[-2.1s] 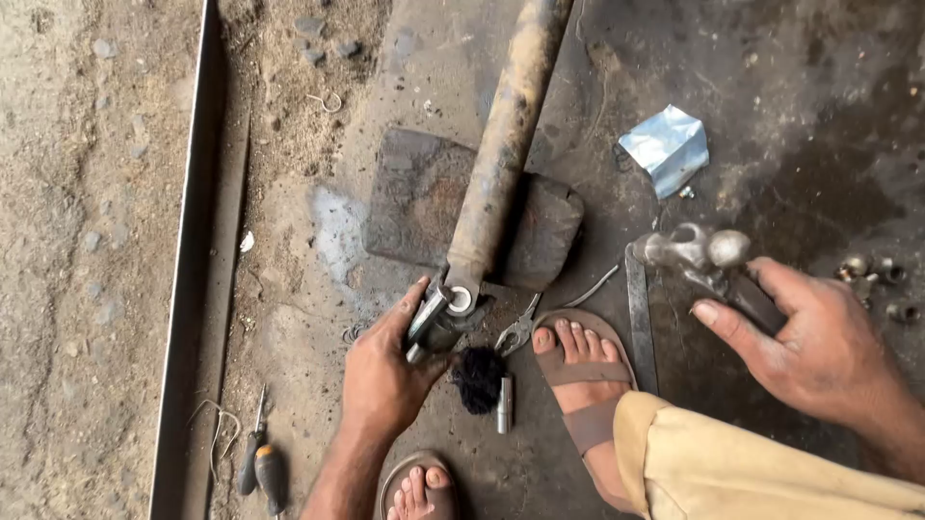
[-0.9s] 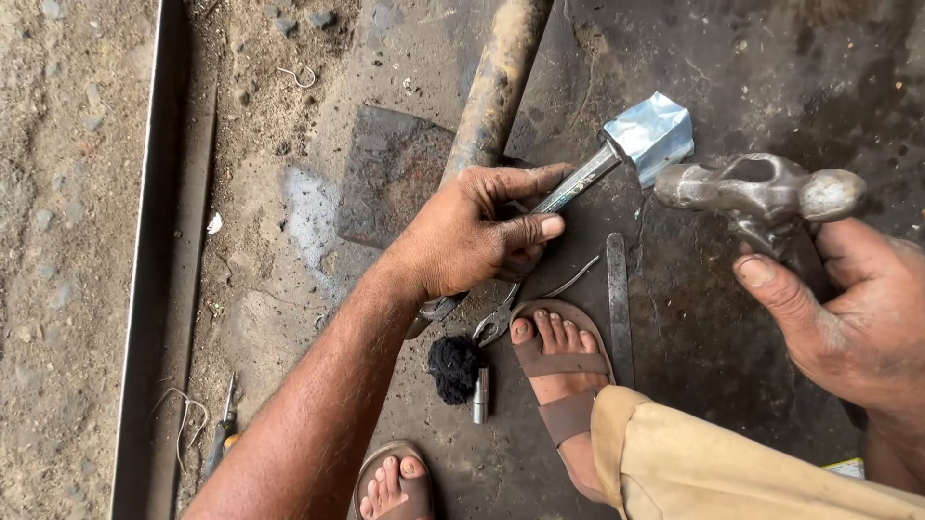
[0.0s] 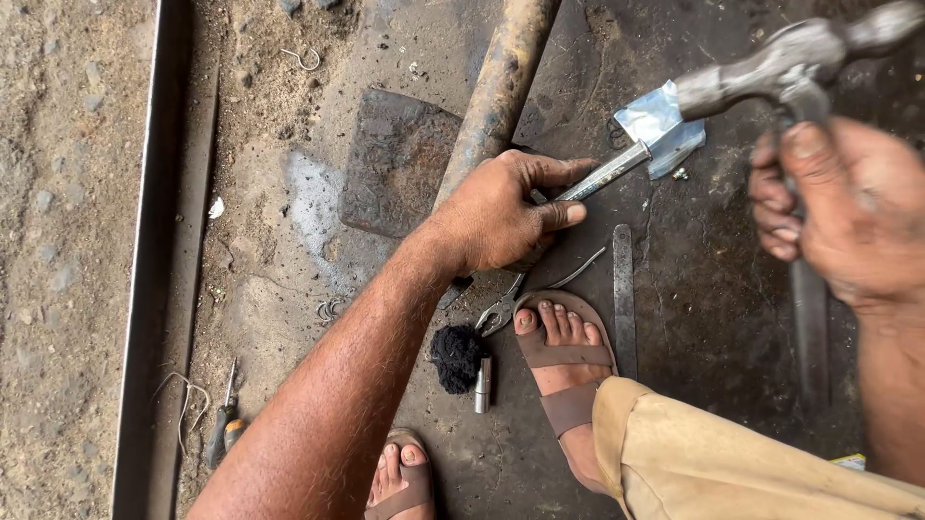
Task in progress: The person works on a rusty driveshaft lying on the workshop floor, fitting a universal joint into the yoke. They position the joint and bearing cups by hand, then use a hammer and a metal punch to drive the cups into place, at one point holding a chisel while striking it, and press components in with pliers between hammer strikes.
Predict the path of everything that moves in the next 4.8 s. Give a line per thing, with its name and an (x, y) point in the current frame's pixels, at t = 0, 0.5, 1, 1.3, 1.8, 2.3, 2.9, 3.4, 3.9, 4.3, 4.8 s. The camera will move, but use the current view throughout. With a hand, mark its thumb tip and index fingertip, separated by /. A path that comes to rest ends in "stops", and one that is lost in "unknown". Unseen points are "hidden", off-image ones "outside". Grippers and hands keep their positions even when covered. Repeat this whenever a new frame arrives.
rusty driveshaft with universal joint: (488, 123) (488, 123) (488, 123) (488, 123) (488, 123) (488, 123) (488, 123) (453, 29) (473, 14) (486, 24) outside
ball-peen hammer: (807, 166) (797, 189) (841, 172) (794, 209) (774, 188) (752, 296) (751, 312) (767, 325) (853, 333) outside (233, 193)
steel chisel: (581, 191) (589, 186) (578, 173) (567, 168) (567, 170) (535, 332) (501, 382) stops
left hand: (584, 218)/(598, 171) (585, 216)/(598, 169) (573, 203)/(584, 155) (570, 196)/(578, 148) (571, 203)/(584, 157) (540, 331)/(522, 299) (446, 299)/(329, 231) (469, 256)/(378, 249) (481, 299)/(397, 260) (479, 305)/(394, 265) (473, 293)/(415, 268)
right hand: (792, 137)/(757, 174) (799, 142)/(780, 176) (750, 144)/(740, 186) (790, 154)/(759, 193) (794, 111)/(744, 159) (734, 304)/(772, 300) (763, 296)/(797, 299) (784, 292)/(817, 293) (826, 334)/(875, 340) (921, 259)/(921, 239) (290, 243)/(266, 223)

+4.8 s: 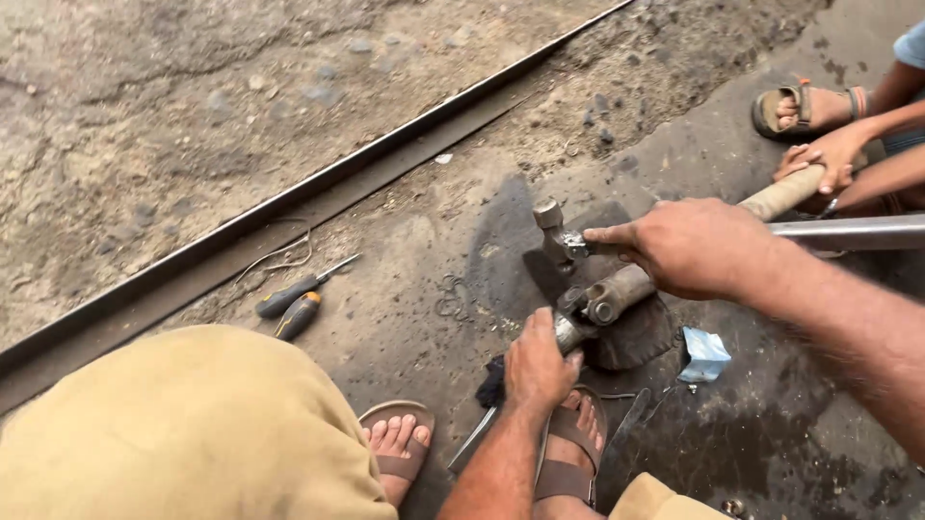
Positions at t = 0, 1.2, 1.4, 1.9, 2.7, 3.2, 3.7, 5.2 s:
rusty driveshaft with universal joint: (708, 238) (713, 222) (716, 223) (715, 243) (759, 269) stops
ball-peen hammer: (687, 240) (662, 236) (675, 246) (832, 325) (690, 487) stops
left hand: (578, 356)/(544, 314) (581, 356)/(551, 316) (582, 356)/(554, 316) (590, 374)/(554, 312) (505, 308)/(494, 297) (546, 322)/(554, 284) (580, 305)/(590, 274) (609, 313)/(604, 298)
right hand: (629, 263)/(587, 236) (607, 253)/(585, 246) (613, 269)/(609, 261) (805, 363)/(834, 359) (708, 399)/(711, 397) (656, 341)/(659, 330) (706, 352)/(718, 348) (662, 452)/(665, 452)

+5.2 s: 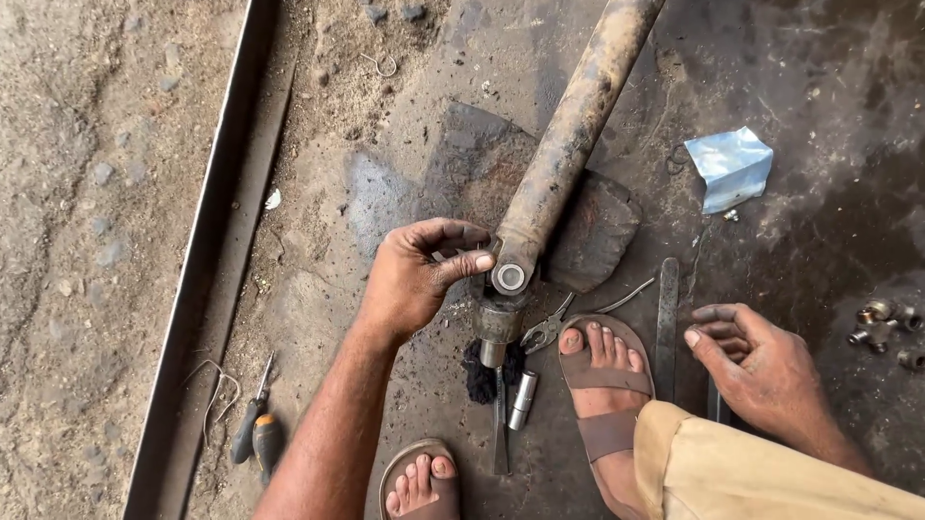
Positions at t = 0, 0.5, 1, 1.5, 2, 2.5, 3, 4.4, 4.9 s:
ball-peen hammer: (717, 397) (717, 397) (717, 397) (728, 374) (729, 378) (887, 328) (632, 344) (500, 331) (511, 415)
left hand: (488, 259)/(483, 236) (479, 253)/(483, 241) (482, 263)/(474, 260) (479, 305)/(487, 251) (480, 281)/(487, 252) (475, 285)/(483, 253) (482, 301)/(484, 255) (498, 304)/(477, 242) (498, 308)/(477, 246)
right hand: (688, 335)/(702, 324) (685, 338)/(697, 322) (698, 340)/(712, 324) (716, 406)/(769, 392) (711, 416)/(752, 405) (871, 342)/(874, 321) (625, 215)/(620, 131) (509, 218)/(516, 153) (510, 246)/(518, 204)

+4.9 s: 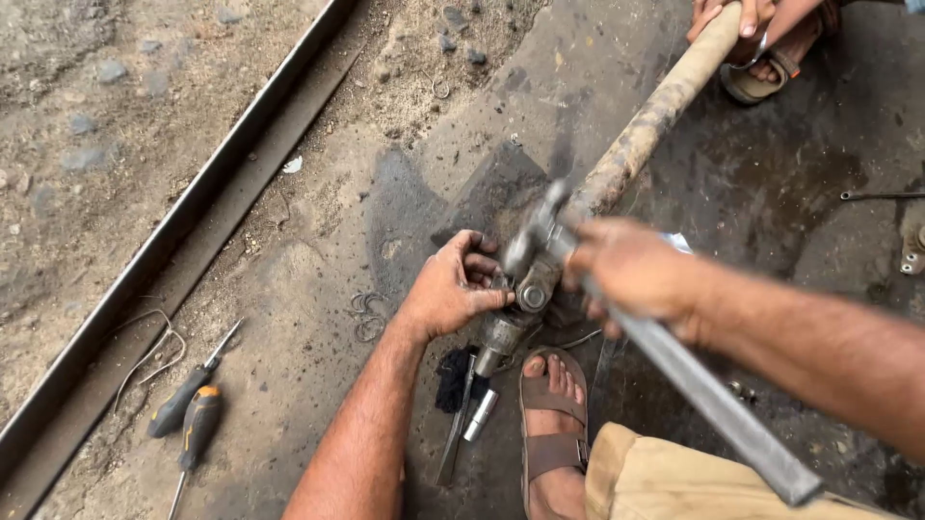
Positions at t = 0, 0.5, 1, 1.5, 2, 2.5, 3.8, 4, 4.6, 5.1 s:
ball-peen hammer: (636, 321) (643, 328) (655, 285) (664, 285) (663, 295) (637, 297) (729, 251) (732, 251) (722, 242) (781, 171)
steel chisel: (458, 422) (458, 422) (458, 422) (458, 422) (458, 422) (458, 422) (458, 422) (462, 394) (410, 373) (562, 150)
left hand: (509, 298)/(491, 248) (513, 302)/(491, 249) (511, 300)/(495, 239) (507, 307)/(494, 240) (508, 306)/(492, 241) (505, 306)/(489, 243) (471, 303)/(460, 275) (465, 363)/(448, 357) (423, 338)/(408, 345) (572, 150)/(552, 123)
right hand: (575, 238)/(563, 215) (577, 253)/(572, 222) (599, 224)/(593, 200) (608, 257)/(589, 211) (592, 266)/(567, 230) (572, 257)/(555, 243) (695, 194)/(677, 188) (690, 179)/(672, 190) (674, 201)/(665, 172) (742, 117)/(732, 97)

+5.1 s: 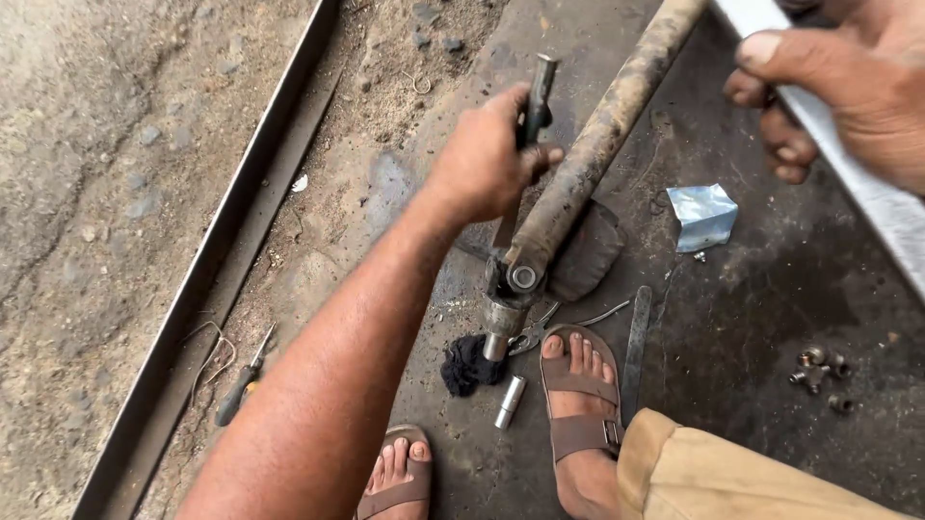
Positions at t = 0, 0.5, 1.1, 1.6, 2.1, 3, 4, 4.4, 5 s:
rusty driveshaft with universal joint: (596, 144) (596, 144) (596, 144) (596, 144) (596, 144) (596, 144) (631, 112) (642, 132) (662, 174)
ball-peen hammer: (817, 116) (801, 95) (819, 70) (738, 45) (714, 41) (777, 79) (752, 392) stops
steel chisel: (523, 152) (521, 177) (525, 185) (533, 186) (534, 181) (354, 182) (352, 427) stops
left hand: (556, 143)/(533, 117) (559, 171)/(551, 151) (561, 179)/(547, 184) (564, 179)/(554, 177) (561, 175)/(555, 167) (385, 186)/(366, 165) (534, 334)/(453, 267) (519, 326)/(487, 263) (527, 347)/(532, 327)
right hand: (760, 53)/(755, 27) (731, 23)/(740, 66) (747, 33)/(749, 58) (728, 79)/(718, 20) (717, 57)/(719, 35) (747, 146)/(783, 125) (605, 320)/(628, 269) (590, 218)/(603, 196) (571, 204)/(591, 196)

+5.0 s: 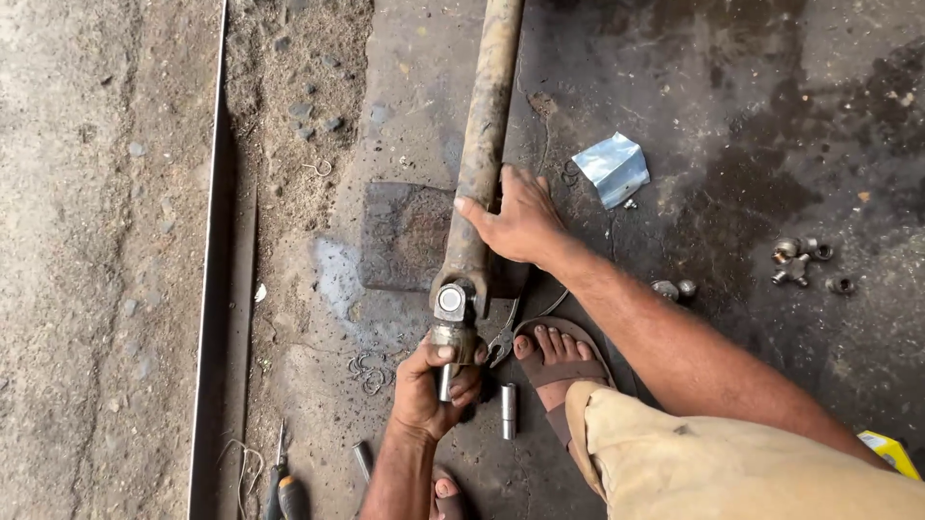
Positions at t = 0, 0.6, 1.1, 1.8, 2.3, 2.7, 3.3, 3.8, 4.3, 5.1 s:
rusty driveshaft with universal joint: (481, 159) (476, 188) (472, 174) (479, 182) (464, 170) (463, 155) (460, 149) (456, 146) (447, 142) (440, 161)
ball-peen hammer: (671, 296) (671, 296) (664, 319) (673, 331) stops
left hand: (450, 352)/(466, 330) (460, 374)/(452, 313) (488, 343)/(428, 304) (477, 346)/(442, 302) (479, 342)/(438, 302) (481, 343)/(443, 299) (483, 341)/(446, 302) (476, 346)/(439, 306) (471, 351)/(432, 298) (470, 352)/(433, 302)
right hand: (462, 206)/(495, 186) (601, 216)/(613, 206) (648, 308)/(669, 282) (509, 324)/(503, 299) (504, 325)/(500, 293) (507, 325)/(504, 290) (508, 328)/(501, 293) (520, 325)/(518, 292) (593, 290)/(595, 275) (625, 275)/(631, 262)

